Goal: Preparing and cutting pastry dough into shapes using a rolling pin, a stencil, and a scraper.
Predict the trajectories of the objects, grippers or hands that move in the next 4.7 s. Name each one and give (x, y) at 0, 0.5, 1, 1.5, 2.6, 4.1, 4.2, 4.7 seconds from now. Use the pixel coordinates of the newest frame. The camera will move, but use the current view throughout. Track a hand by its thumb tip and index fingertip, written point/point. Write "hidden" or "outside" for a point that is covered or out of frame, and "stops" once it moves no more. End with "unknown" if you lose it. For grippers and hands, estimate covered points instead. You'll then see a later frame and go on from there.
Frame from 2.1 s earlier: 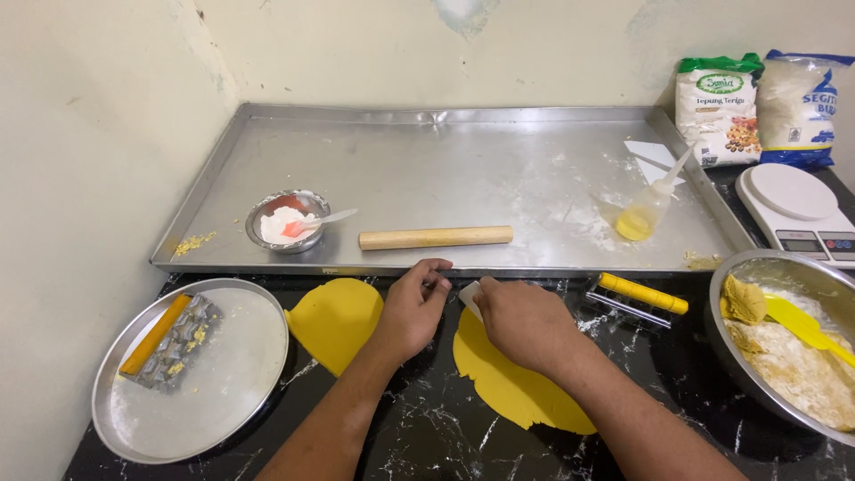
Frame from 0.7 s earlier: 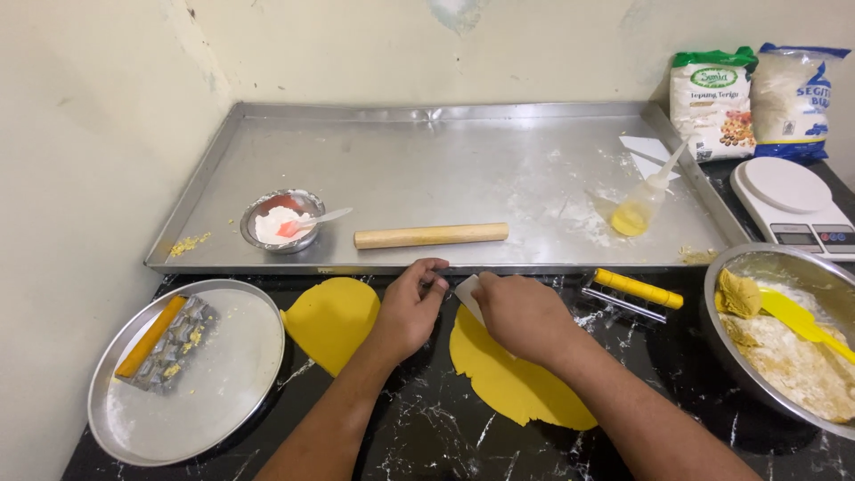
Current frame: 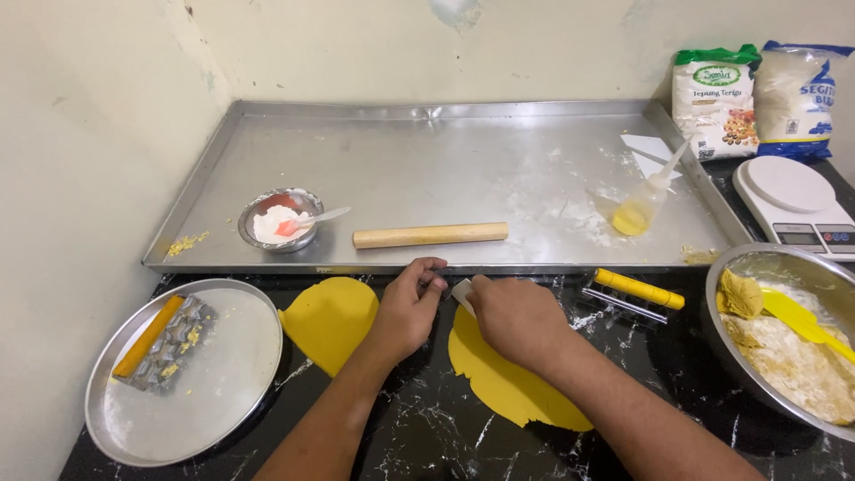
white plastic dough scraper: (464, 294) (461, 292) (459, 292) (453, 286) (507, 337) (478, 312) (477, 312) (473, 306)
right hand: (471, 300)/(486, 302) (468, 304)/(483, 300) (471, 307)/(480, 302) (460, 299)/(473, 294) (514, 346)/(524, 339) (490, 323)/(501, 316) (490, 322)/(501, 317) (483, 317)/(497, 315)

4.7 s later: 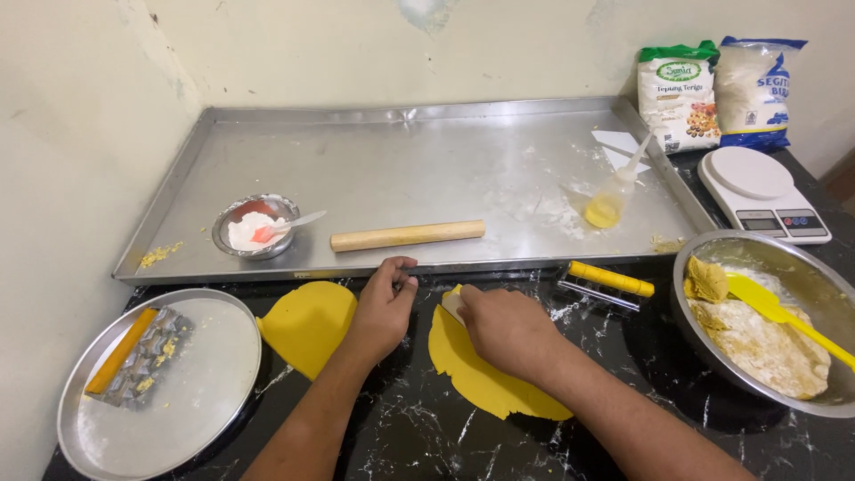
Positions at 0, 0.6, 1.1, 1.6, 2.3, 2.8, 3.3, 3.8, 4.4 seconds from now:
white plastic dough scraper: (453, 305) (453, 304) (451, 303) (458, 310) (545, 330) (537, 355) (533, 360) stops
right hand: (463, 314)/(477, 312) (465, 318)/(476, 311) (460, 314)/(470, 306) (471, 322)/(481, 319) (568, 327)/(543, 317) (549, 356)/(537, 350) (544, 357)/(533, 354) (538, 360)/(533, 353) (516, 372)/(535, 358)

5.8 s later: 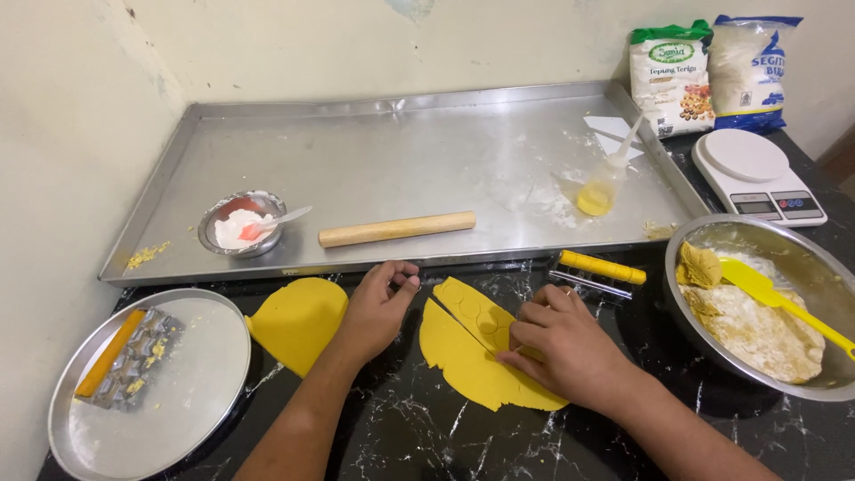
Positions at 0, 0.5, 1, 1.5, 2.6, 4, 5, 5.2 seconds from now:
white plastic dough scraper: (514, 349) (531, 339) (526, 347) (517, 351) (489, 317) (453, 303) (575, 323) (549, 312)
left hand: (416, 280)/(412, 275) (416, 282)/(414, 276) (417, 282)/(414, 276) (417, 283)/(415, 277) (421, 283)/(418, 277) (412, 279)/(410, 270) (438, 304)/(429, 281) (446, 301)/(439, 279)
right hand: (502, 362)/(519, 347) (526, 343)/(541, 330) (520, 357)/(533, 345) (507, 362)/(518, 345) (495, 315)/(515, 318) (461, 307)/(483, 310) (565, 296)/(584, 297) (538, 296)/(561, 285)

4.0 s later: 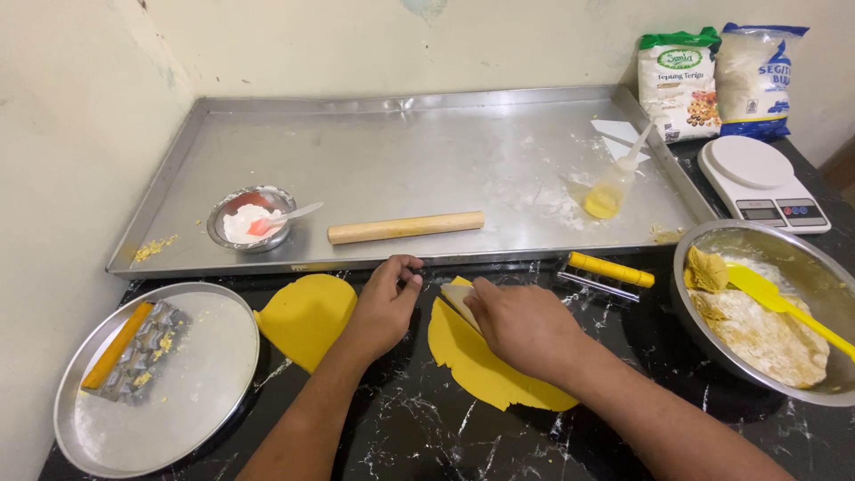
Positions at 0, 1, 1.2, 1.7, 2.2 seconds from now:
white plastic dough scraper: (460, 302) (580, 325) (555, 313) (491, 271) (489, 273)
left hand: (418, 278)/(416, 268) (444, 303)/(435, 279) (452, 300)/(444, 278) (463, 295)/(457, 283) (463, 289)/(460, 286)
right hand: (468, 306)/(490, 309) (572, 298)/(589, 299) (544, 297)/(566, 286) (495, 270)/(499, 236) (493, 265)/(486, 236)

